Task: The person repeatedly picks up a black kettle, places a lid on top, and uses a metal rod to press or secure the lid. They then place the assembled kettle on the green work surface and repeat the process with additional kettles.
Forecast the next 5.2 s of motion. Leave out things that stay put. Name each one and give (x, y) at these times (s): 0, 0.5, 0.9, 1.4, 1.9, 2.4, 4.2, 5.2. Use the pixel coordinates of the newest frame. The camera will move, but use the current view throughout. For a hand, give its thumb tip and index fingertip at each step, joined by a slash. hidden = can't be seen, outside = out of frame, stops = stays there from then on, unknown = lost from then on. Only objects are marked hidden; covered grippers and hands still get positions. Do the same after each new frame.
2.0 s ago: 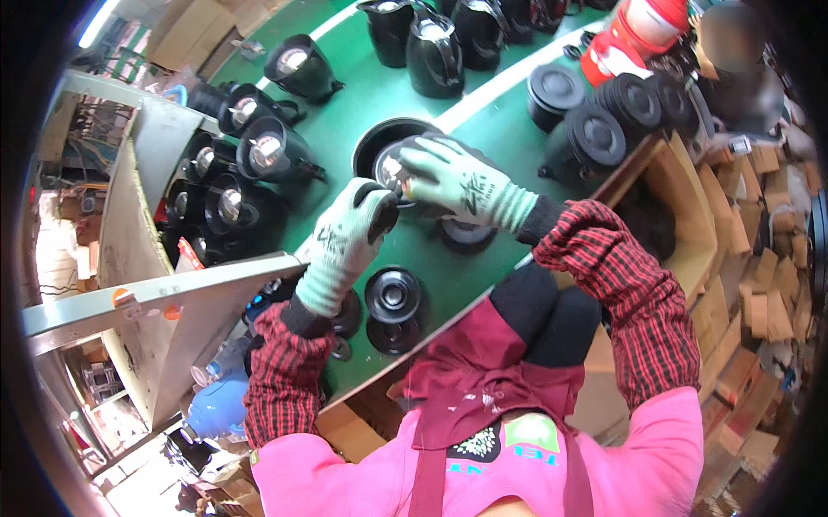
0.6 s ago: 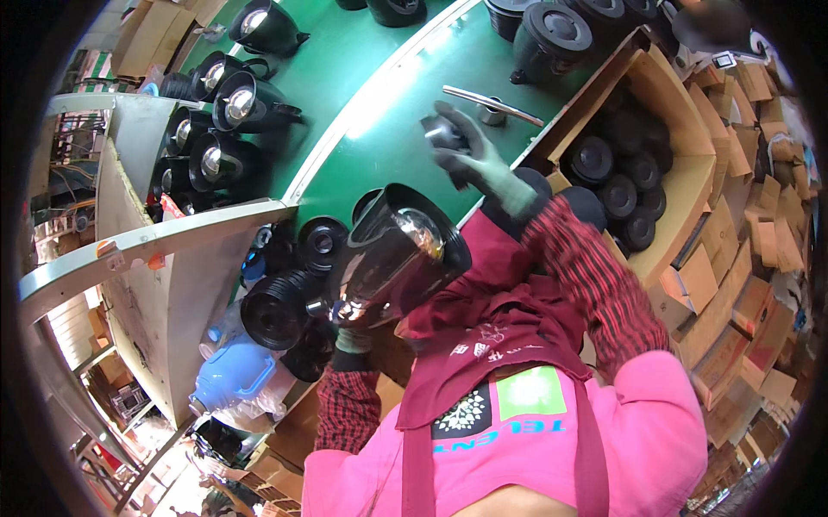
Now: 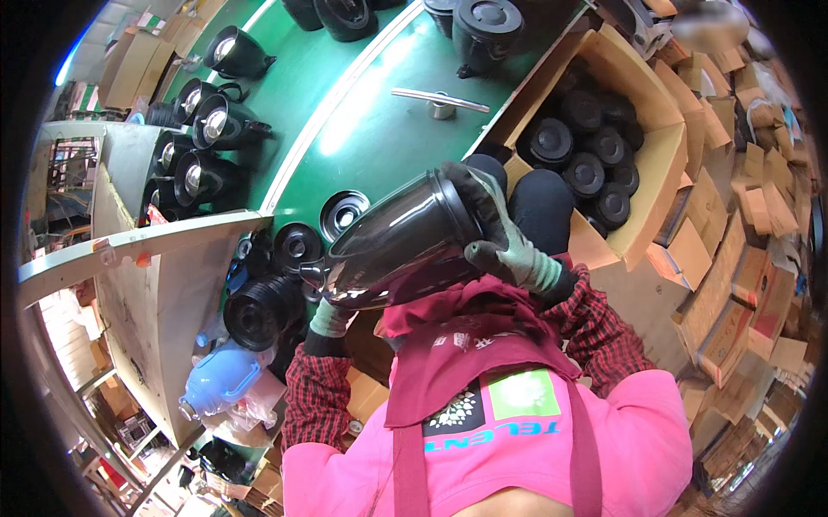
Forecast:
glossy black kettle: (392, 243) (414, 229) (424, 240) (424, 246) (426, 236) (445, 231) (502, 278) (502, 278)
round black lid: (457, 213) (508, 197) (508, 216) (520, 231) (524, 213) (527, 214) (509, 241) (509, 241)
metal T-handle rod tool: (441, 102) (441, 102) (441, 102) (441, 102) (441, 102) (441, 102) (517, 213) (513, 230)
left hand: (369, 272)/(374, 246) (392, 270)/(397, 245) (371, 237)/(366, 198) (374, 253)/(375, 213) (374, 251)/(355, 218) (395, 231)/(390, 192) (509, 210)/(498, 197) (504, 152)/(503, 104)
right hand: (460, 255)/(450, 174) (483, 225)/(467, 157) (503, 197)/(478, 167) (510, 199)/(474, 181) (504, 193)/(486, 157) (512, 199)/(499, 168) (529, 217)/(515, 192) (535, 174)/(532, 151)

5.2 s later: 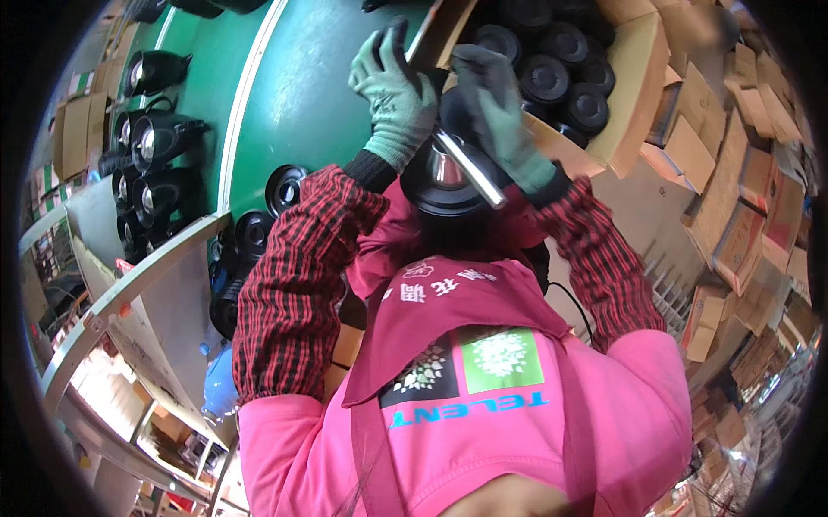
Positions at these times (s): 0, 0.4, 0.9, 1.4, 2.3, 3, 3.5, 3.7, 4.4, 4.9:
glossy black kettle: (453, 226) (453, 226) (453, 226) (453, 226) (453, 226) (464, 213) (439, 219) (298, 130) (211, 32) (193, 33)
round black lid: (448, 181) (448, 181) (448, 181) (448, 181) (448, 181) (438, 188) (386, 200) (204, 159) hidden hidden
metal T-handle rod tool: (455, 158) (411, 152) (407, 153) (435, 152) (437, 122) (347, 46) stops
left hand: (423, 72)/(400, 21) (403, 137)/(410, 154) (411, 166)/(405, 157) (400, 172)/(427, 139) (453, 123)/(478, 89) (460, 200)/(421, 173) (405, 197)/(386, 161) (256, 149)/(287, 115) (178, 42)/(181, 42) outside
right hand: (459, 88)/(450, 63) (376, 131)/(362, 124) (362, 134)/(355, 128) (449, 173)/(466, 152) (445, 161)/(451, 172) (435, 157)/(417, 144) (426, 127)/(409, 116) (382, 149)/(347, 71) (217, 85)/(225, 76) (419, 28)/(421, 16)

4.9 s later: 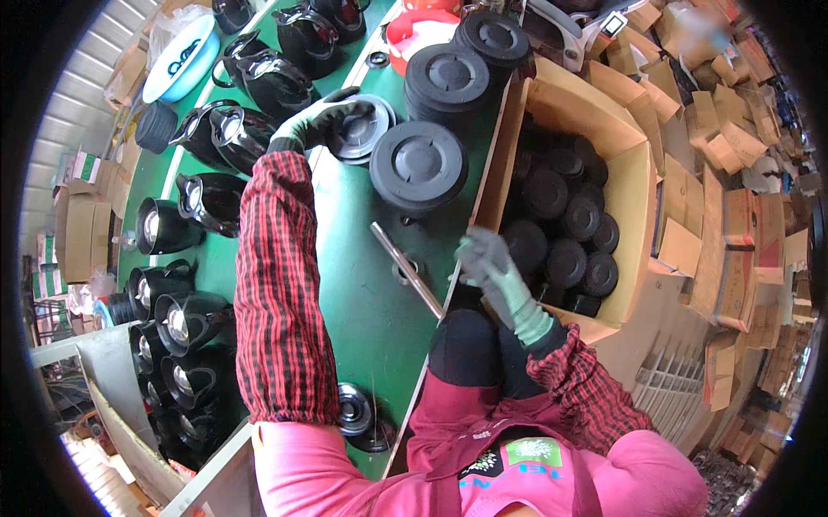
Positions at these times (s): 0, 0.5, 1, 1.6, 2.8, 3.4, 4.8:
glossy black kettle: (166, 226) (166, 226) (166, 226) (166, 226) (133, 254) (396, 445) (384, 451)
black kettle with lid: (418, 169) (387, 240) (372, 264) (413, 232) (423, 194) stops
stack of black lids: (360, 129) (350, 171) (335, 196) (341, 196) (366, 281) stops
left hand: (365, 102)/(362, 93) (353, 144)/(362, 149) (275, 213)/(257, 194) (334, 175)/(335, 153) (165, 285)/(157, 275) (365, 486)/(334, 459) (387, 446)/(373, 432)
right hand: (480, 258)/(471, 230) (410, 222)/(409, 198) (426, 244)/(427, 196) (415, 266)/(415, 191) (396, 335)/(360, 314) (456, 452)/(436, 431) (435, 502)/(403, 451)

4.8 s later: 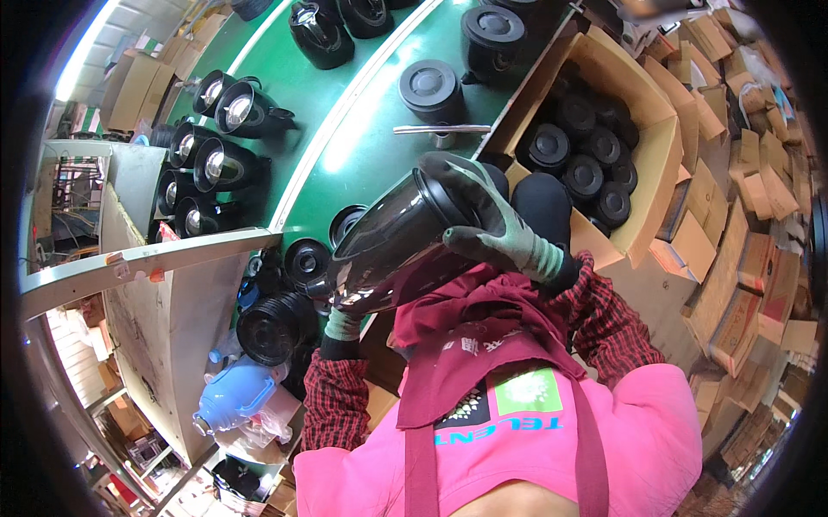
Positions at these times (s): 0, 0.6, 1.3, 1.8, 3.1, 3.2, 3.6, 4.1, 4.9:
metal T-handle rod tool: (442, 132) (442, 132) (442, 132) (442, 132) (442, 132) (442, 132) (442, 132) (442, 132) (454, 153)
glossy black kettle: (392, 242) (414, 251) (443, 234) (442, 276) (485, 252) (498, 239) (525, 276) (543, 242) (500, 270)
round black lid: (446, 196) (502, 223) (529, 218) (547, 292) hidden hidden hidden (567, 209) (506, 241)
shiny black round disc: (348, 226) (348, 226) (348, 226) (348, 226) (348, 226) (348, 226) (348, 226) (348, 226) (348, 296)
left hand: (386, 282)/(379, 256) (388, 301)/(375, 265) (369, 234)/(365, 203) (406, 258)/(401, 226) (446, 260)/(439, 200) (461, 274)/(427, 200) (518, 324)/(510, 299) (489, 299)/(477, 250) (359, 321)/(358, 306)
right hand: (444, 245)/(434, 161) (501, 240)/(479, 184) (508, 220)/(493, 177) (509, 315)/(506, 226) (535, 231)/(518, 214) (540, 240)/(525, 214) (532, 254)/(519, 228) (574, 230)/(563, 183) (493, 162)/(484, 147)

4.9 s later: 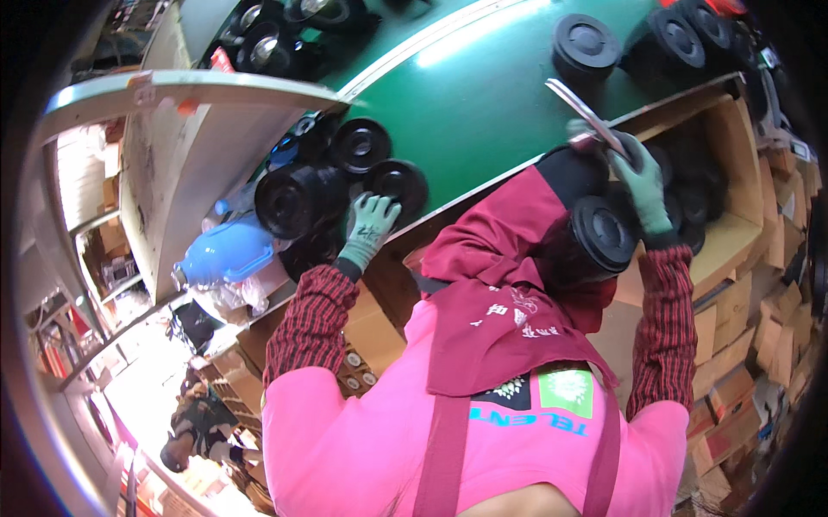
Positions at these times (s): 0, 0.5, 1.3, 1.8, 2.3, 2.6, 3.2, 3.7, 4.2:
metal T-handle rod tool: (587, 123) (648, 151) (602, 201) (604, 211) (586, 221) (584, 219) (532, 186) (564, 210) (561, 234)
shiny black round disc: (395, 191) (317, 255) hidden hidden hidden hidden hidden hidden hidden
left hand: (392, 221)/(398, 206) (353, 272)/(335, 264) (606, 199)/(600, 185) (606, 202)/(602, 187) (577, 201)/(584, 192) (612, 158)/(620, 122) (557, 210)/(546, 185) (546, 216)/(561, 197) (548, 218)/(572, 224)
right hand: (613, 154)/(613, 135) (662, 193)/(661, 174) (615, 222)/(618, 194) (616, 228)/(627, 204) (594, 224)/(632, 170) (622, 175)/(649, 150) (533, 140)/(534, 145) (577, 231)/(586, 224) (558, 250)/(561, 262)

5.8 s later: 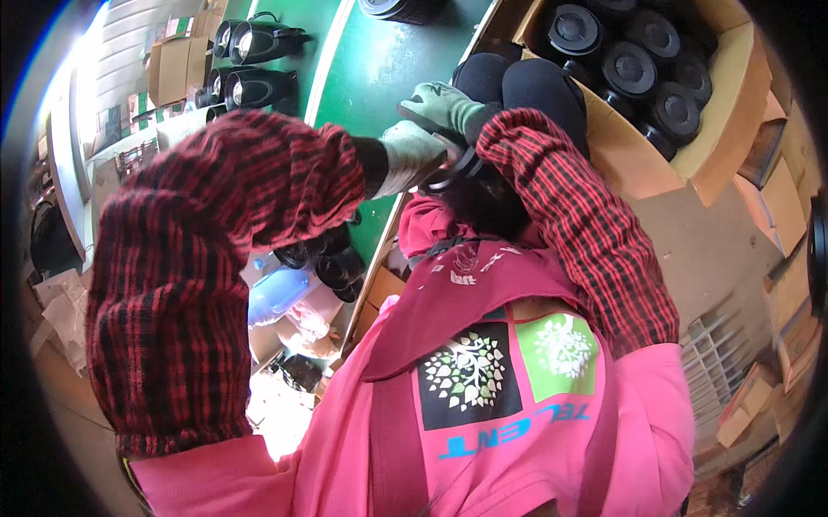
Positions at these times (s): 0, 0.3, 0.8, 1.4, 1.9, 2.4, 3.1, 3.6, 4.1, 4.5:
metal T-handle rod tool: (440, 140) (426, 149) (451, 147) (413, 60) (399, 64) (385, 68) stops
glossy black kettle: (481, 204) (481, 204) (481, 204) (444, 154) (285, 76) (284, 5) outside stops
round black lid: (453, 165) (453, 165) (453, 165) (458, 148) hidden hidden hidden hidden hidden hidden
glossy black kettle: (265, 41) (265, 41) (265, 41) (265, 41) (265, 41) (279, 46) (379, 143) (398, 164) (434, 116) (399, 134)
left hand: (443, 156)/(438, 150) (430, 155)/(423, 150) (439, 143)/(457, 122) (470, 204)/(460, 137) (273, 90)/(306, 70) (290, 51)/(285, 47) (341, 193)/(322, 147) (370, 187)/(351, 162) (421, 164)/(399, 150) (402, 186)/(393, 167)
right hand: (393, 111)/(409, 107) (405, 108)/(426, 111) (460, 142)/(489, 139) (446, 66)/(448, 40) (361, 64)/(338, 33) (317, 5)/outside (404, 131)/(407, 104) (407, 129)/(421, 118) (408, 9)/outside (363, 34)/outside

